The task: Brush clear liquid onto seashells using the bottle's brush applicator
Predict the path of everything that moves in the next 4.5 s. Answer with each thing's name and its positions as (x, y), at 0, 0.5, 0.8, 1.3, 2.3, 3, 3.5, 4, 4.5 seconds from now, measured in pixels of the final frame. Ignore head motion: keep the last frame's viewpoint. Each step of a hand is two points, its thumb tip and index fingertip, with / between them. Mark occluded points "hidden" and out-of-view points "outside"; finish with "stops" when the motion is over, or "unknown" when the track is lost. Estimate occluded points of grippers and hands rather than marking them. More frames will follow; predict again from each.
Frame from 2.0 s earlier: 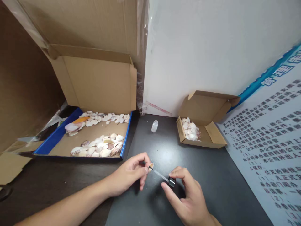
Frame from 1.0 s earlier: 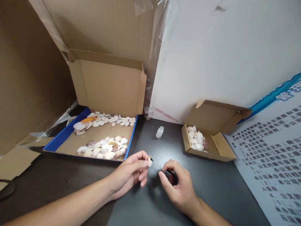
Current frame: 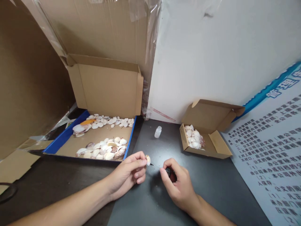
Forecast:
small cream seashell: (148, 160) (148, 160) (147, 161) (145, 167) (147, 168) (147, 168) (147, 168) (147, 168) (150, 162)
right hand: (161, 170)/(163, 175) (162, 171)/(162, 176) (162, 169)/(162, 174) (164, 167)/(164, 173) (163, 168)/(163, 173) (161, 166)/(162, 170) (158, 170)/(161, 179) (161, 167)/(161, 175) (159, 169)/(157, 173)

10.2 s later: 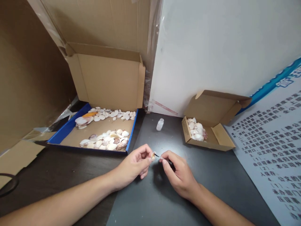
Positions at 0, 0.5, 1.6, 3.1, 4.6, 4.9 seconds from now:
right hand: (163, 160)/(161, 166) (163, 163)/(162, 166) (161, 160)/(162, 169) (160, 164)/(159, 171) stops

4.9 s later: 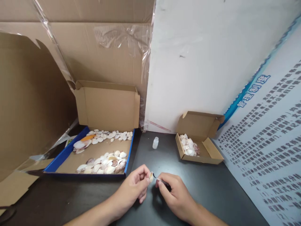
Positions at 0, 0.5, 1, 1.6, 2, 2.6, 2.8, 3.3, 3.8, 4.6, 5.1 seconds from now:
right hand: (158, 181)/(159, 192) (158, 184)/(158, 195) (157, 179)/(158, 192) (158, 181)/(156, 188) (159, 181)/(159, 187) (158, 182)/(161, 189) (159, 181)/(160, 187) (159, 182)/(160, 184) (159, 181)/(162, 185) (158, 184)/(161, 190) (159, 182)/(161, 185)

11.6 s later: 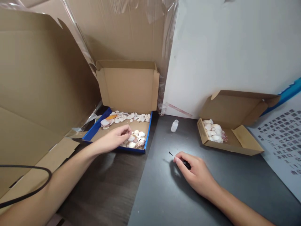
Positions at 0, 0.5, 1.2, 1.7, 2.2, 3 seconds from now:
small cream seashell: (130, 131) (131, 119) hidden hidden hidden hidden
black-capped brush applicator: (182, 161) (183, 161) (181, 161) (184, 154) (208, 138) (208, 139)
small clear bottle: (174, 126) (174, 126) (174, 126) (174, 126) (181, 126) (187, 138)
left hand: (132, 134)/(129, 137) (129, 122)/(131, 123) (131, 122)/(132, 120) (169, 126)/(167, 124) (184, 133)/(179, 132) (186, 142)/(181, 137)
right hand: (175, 159)/(176, 167) (175, 159)/(176, 167) (175, 159)/(176, 167) (179, 153)/(180, 160) (205, 135)/(203, 138) (202, 138)/(202, 140)

